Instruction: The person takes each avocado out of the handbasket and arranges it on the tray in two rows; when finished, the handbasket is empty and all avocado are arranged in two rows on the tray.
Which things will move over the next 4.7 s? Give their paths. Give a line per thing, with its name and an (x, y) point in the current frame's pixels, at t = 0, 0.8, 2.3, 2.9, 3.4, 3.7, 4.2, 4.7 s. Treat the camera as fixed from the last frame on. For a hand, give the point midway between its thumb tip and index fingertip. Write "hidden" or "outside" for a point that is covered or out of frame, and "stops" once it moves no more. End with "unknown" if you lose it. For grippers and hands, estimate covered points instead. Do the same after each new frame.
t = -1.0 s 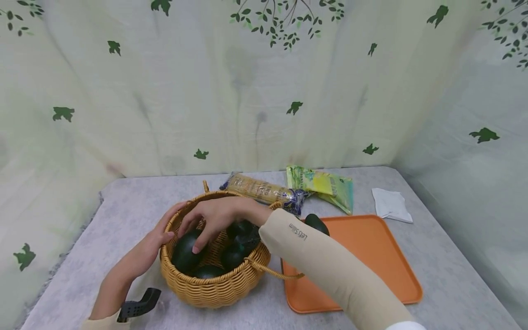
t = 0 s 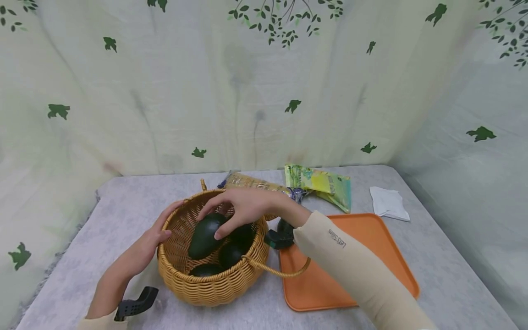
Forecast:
dark green avocado: (207, 236) (228, 230) (297, 217) (319, 219) (336, 220) (342, 222) (342, 229) (335, 226)
right hand: (200, 227) (223, 222) (295, 210) (318, 212) (333, 213) (338, 215) (336, 223) (330, 218)

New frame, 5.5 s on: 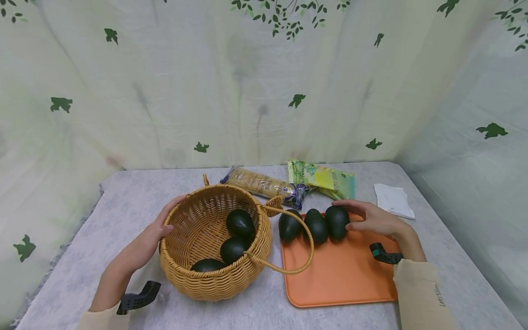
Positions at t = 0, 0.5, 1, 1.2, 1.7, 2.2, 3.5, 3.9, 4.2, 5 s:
right hand: (330, 215) (331, 208) (324, 196) (320, 192) (288, 182) (260, 179) (201, 209) (199, 206) (191, 206) (195, 217)

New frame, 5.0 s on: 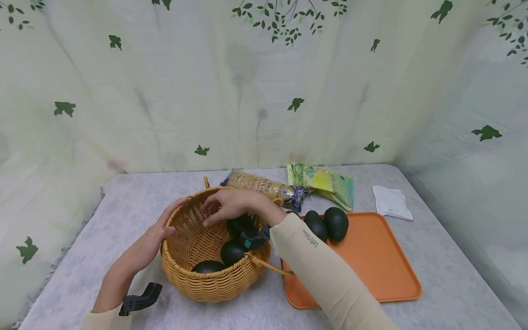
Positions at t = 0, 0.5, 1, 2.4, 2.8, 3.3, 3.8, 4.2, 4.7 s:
dark green avocado: (241, 226) (235, 233) (232, 235) (216, 229) (211, 227) (208, 225) (216, 224) (229, 224) (246, 227)
right hand: (196, 218) (201, 225) (208, 232) (194, 225) (189, 218) (189, 215) (200, 211) (214, 210) (235, 211)

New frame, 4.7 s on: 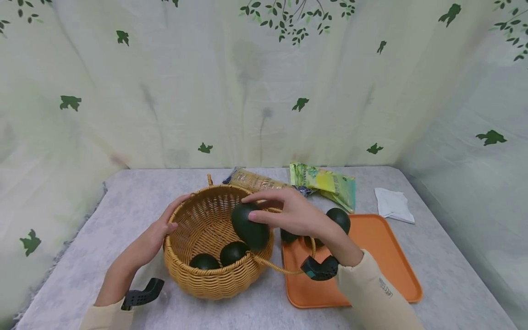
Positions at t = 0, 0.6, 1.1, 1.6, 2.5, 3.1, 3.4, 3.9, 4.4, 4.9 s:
dark green avocado: (250, 225) (272, 232) (293, 238) (314, 240) (326, 256) (312, 267) (303, 269) (296, 267) stops
right hand: (239, 209) (263, 215) (286, 221) (309, 224) (318, 239) (306, 250) (297, 254) (292, 253) (300, 253) (314, 233)

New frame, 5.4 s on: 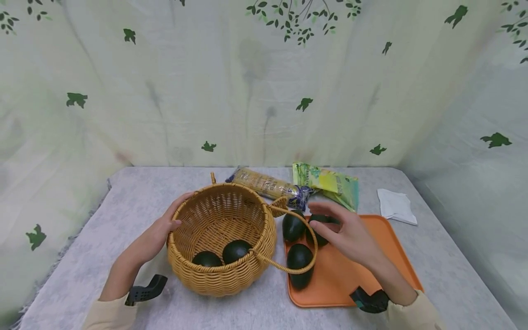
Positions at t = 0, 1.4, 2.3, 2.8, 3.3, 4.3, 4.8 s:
right hand: (301, 214) (226, 214) (203, 233) (208, 244) (212, 250) (199, 229) (199, 244)

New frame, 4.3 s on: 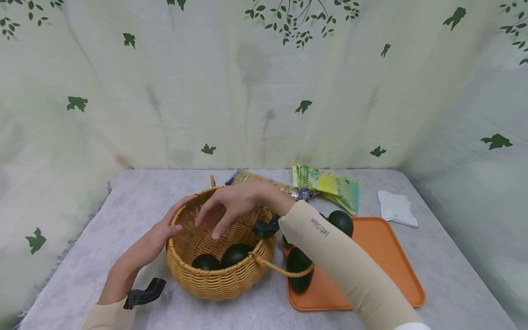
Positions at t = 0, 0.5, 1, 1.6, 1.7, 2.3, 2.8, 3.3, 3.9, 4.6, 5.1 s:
dark green avocado: (237, 256) (237, 256) (236, 258) (237, 241) (239, 242) (229, 244) (226, 244) (216, 241) (214, 229) (226, 219) (248, 216)
right hand: (198, 232) (198, 247) (211, 247) (208, 237) (208, 236) (204, 236) (205, 239) (198, 232) (200, 218) (218, 208) (245, 203)

